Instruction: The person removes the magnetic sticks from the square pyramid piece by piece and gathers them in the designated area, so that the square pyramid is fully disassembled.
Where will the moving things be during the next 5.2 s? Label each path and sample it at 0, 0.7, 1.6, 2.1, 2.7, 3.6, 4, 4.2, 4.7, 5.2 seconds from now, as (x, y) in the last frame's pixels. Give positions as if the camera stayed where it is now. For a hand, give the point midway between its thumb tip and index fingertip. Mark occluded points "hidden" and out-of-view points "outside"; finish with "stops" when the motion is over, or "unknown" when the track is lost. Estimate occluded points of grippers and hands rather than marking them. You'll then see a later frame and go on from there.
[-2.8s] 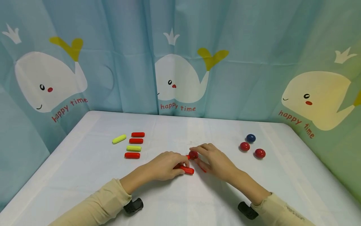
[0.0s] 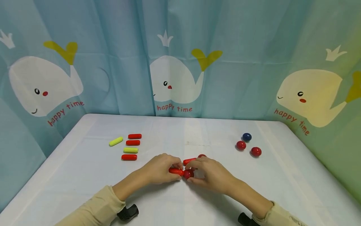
red magnetic stick: (176, 171) (174, 177) (114, 148) stops
red magnetic ball: (188, 174) (187, 182) (192, 183) (193, 183) (193, 184) (231, 159) (243, 153) stops
left hand: (188, 176) (182, 178) (124, 150) (125, 150) (126, 149) (172, 163) (182, 166) (182, 168) (186, 166) (194, 163)
right hand: (195, 177) (194, 184) (198, 186) (198, 186) (199, 187) (238, 161) (249, 154) (250, 155) (249, 153) (228, 159)

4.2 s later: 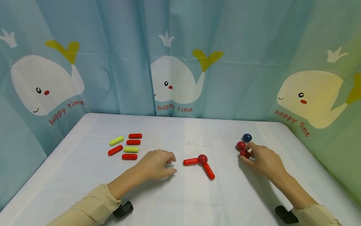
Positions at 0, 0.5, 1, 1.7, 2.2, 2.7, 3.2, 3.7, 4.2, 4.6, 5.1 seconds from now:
red magnetic stick: (191, 161) (191, 161) (191, 161) (189, 161) (189, 162) (182, 166) (173, 165) (145, 158) (116, 155) (112, 158) (114, 158)
left hand: (182, 168) (187, 166) (195, 163) (196, 164) (195, 165) (189, 169) (180, 167) (152, 162) (123, 159) (118, 162) (119, 160)
right hand: (250, 156) (250, 154) (228, 159) (207, 161) (206, 162) (210, 159) stops

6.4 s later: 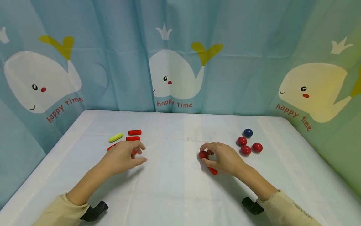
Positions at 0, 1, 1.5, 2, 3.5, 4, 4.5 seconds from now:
red magnetic ball: (203, 156) (192, 153) (194, 156) (196, 160) (198, 166) (224, 155) (252, 157)
red magnetic stick: (212, 168) (194, 169) (190, 169) (185, 169) (184, 169) (168, 166) (141, 162)
left hand: (152, 157) (201, 173) (196, 174) (191, 173) (188, 172) (172, 170) (146, 165)
right hand: (210, 157) (200, 154) (201, 158) (203, 163) (204, 169) (230, 157) (258, 159)

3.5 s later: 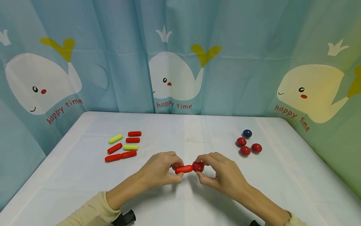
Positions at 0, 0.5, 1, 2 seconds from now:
red magnetic ball: (198, 166) (224, 155) (251, 157) (255, 157)
red magnetic stick: (184, 169) (168, 166) (141, 162) (121, 164)
left hand: (188, 173) (172, 170) (146, 166) (127, 167)
right hand: (204, 169) (230, 157) (258, 159) (262, 158)

